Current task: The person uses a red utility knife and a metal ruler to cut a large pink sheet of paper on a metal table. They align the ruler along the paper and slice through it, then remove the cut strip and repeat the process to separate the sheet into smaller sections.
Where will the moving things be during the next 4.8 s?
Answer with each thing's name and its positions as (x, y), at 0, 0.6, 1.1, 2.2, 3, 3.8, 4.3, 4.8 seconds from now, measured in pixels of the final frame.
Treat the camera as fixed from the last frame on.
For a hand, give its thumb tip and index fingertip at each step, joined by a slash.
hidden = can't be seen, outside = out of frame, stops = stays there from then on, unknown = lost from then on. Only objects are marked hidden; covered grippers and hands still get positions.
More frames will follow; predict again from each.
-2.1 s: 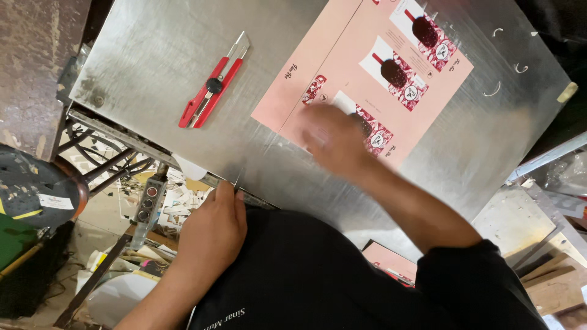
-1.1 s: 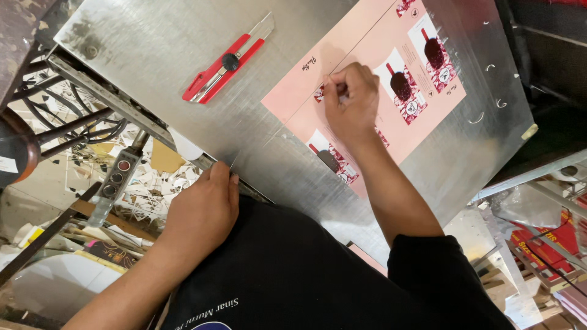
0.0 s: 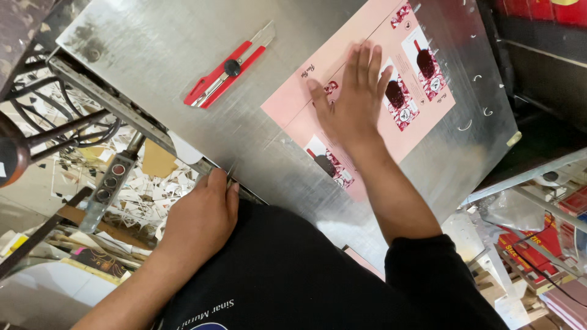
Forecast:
red utility knife: (230, 68) (230, 68) (230, 68) (353, 199) (357, 193) (356, 192) (365, 174) (399, 137)
long dark metal ruler: (230, 171) (224, 174) (228, 229) (392, 285) (392, 277) (389, 276) (378, 272) (433, 248)
left hand: (236, 189)/(221, 193) (229, 187)/(216, 190) (325, 175)/(310, 169) (357, 211)/(347, 204) (358, 205)/(347, 200) (355, 204)/(345, 199) (371, 193)/(358, 178) (398, 148)/(392, 141)
right hand: (312, 82)/(356, 45) (288, 85)/(354, 36) (246, 220)/(229, 215) (371, 279)/(368, 255) (367, 272)/(366, 248) (364, 270)/(363, 248) (365, 271)/(365, 248) (425, 247)/(416, 223)

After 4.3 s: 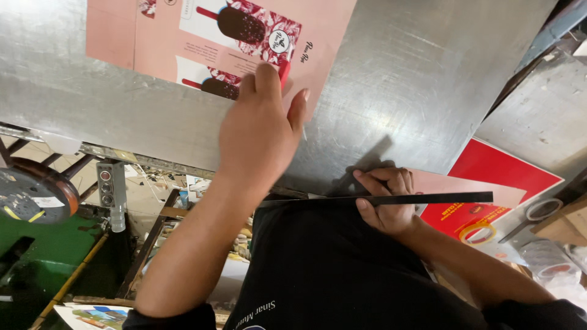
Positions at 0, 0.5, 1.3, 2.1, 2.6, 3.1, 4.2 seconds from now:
red utility knife: (283, 73) outside outside outside outside outside (310, 135)
long dark metal ruler: (381, 200) (435, 142) (406, 104) (403, 103) (403, 101) (405, 106) (340, 12)
left hand: (303, 97)/(272, 84) (302, 2)/outside outside outside outside outside (310, 143)/(296, 103)
right hand: (360, 203)/(357, 173) (410, 146)/(403, 112) (405, 97)/(403, 67) (402, 95)/(403, 65) (402, 94)/(403, 63) (402, 95)/(400, 63) outside

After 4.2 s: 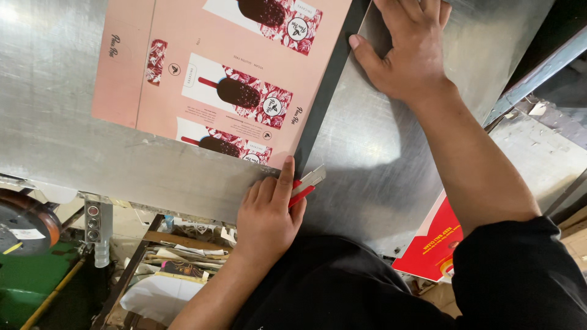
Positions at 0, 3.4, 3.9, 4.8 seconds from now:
red utility knife: (301, 188) (300, 141) (311, 110) (329, 60)
long dark metal ruler: (328, 84) (337, 62) (313, 126) (343, 38)
left hand: (301, 192)/(288, 160) (301, 155)/(295, 145) (350, 6)/outside (328, 91)/(314, 82)
right hand: (355, 40)/outside (326, 107)/outside (323, 108)/outside (327, 93)/outside

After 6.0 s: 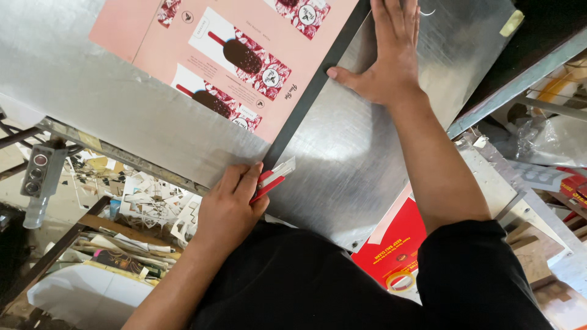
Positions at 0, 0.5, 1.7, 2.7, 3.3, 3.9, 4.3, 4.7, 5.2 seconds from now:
red utility knife: (269, 182) (269, 183) (271, 182) (270, 181) (273, 180) (311, 73) outside (348, 24) (321, 67)
long dark metal ruler: (319, 81) (321, 81) (320, 82) (309, 93) (305, 96) (334, 54) (290, 140) (311, 98) (341, 40)
left hand: (257, 190)/(259, 163) (258, 190)/(259, 165) (257, 189)/(261, 166) (256, 188)/(255, 163) (257, 188)/(256, 165) (302, 84)/(296, 98) (357, 10)/(356, 11) (357, 25)/(360, 26) (310, 92)/(312, 92)

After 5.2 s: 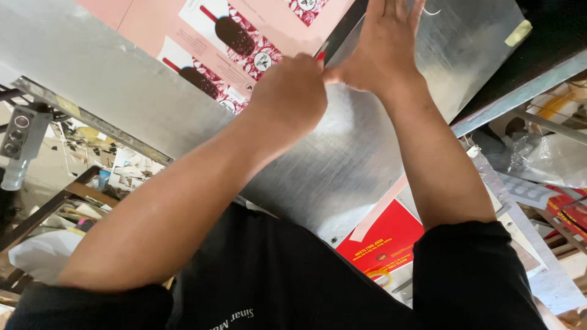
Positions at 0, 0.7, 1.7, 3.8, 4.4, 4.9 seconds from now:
red utility knife: (320, 58) (186, 68) (153, 51) stops
long dark metal ruler: (341, 32) (301, 86) (269, 136) (262, 120) (278, 103) (263, 121)
thin curled pink paper sliver: hidden hidden hidden (312, 56) (312, 56) (303, 68)
left hand: (304, 83)/(308, 83) (187, 83)/(162, 88) (245, 150)/(250, 150) (234, 156)/(243, 137) (249, 133)/(259, 124) (236, 152)/(242, 136)
right hand: (322, 73)/outside (308, 89)/outside (278, 130)/(280, 121) (412, 197)/(436, 190) (309, 110)/(331, 77) (304, 63)/(305, 72)

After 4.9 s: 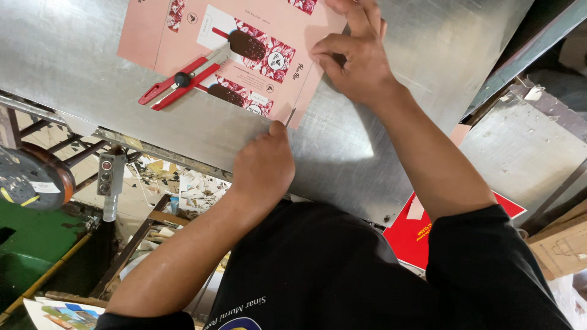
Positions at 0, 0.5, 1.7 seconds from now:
long dark metal ruler: (289, 117) (319, 46) (320, 45)
left hand: (270, 152)/(273, 136) (298, 85)/(302, 72) (296, 86)/(301, 69)
right hand: (314, 51)/(316, 59) (570, 44)/(553, 77) outside

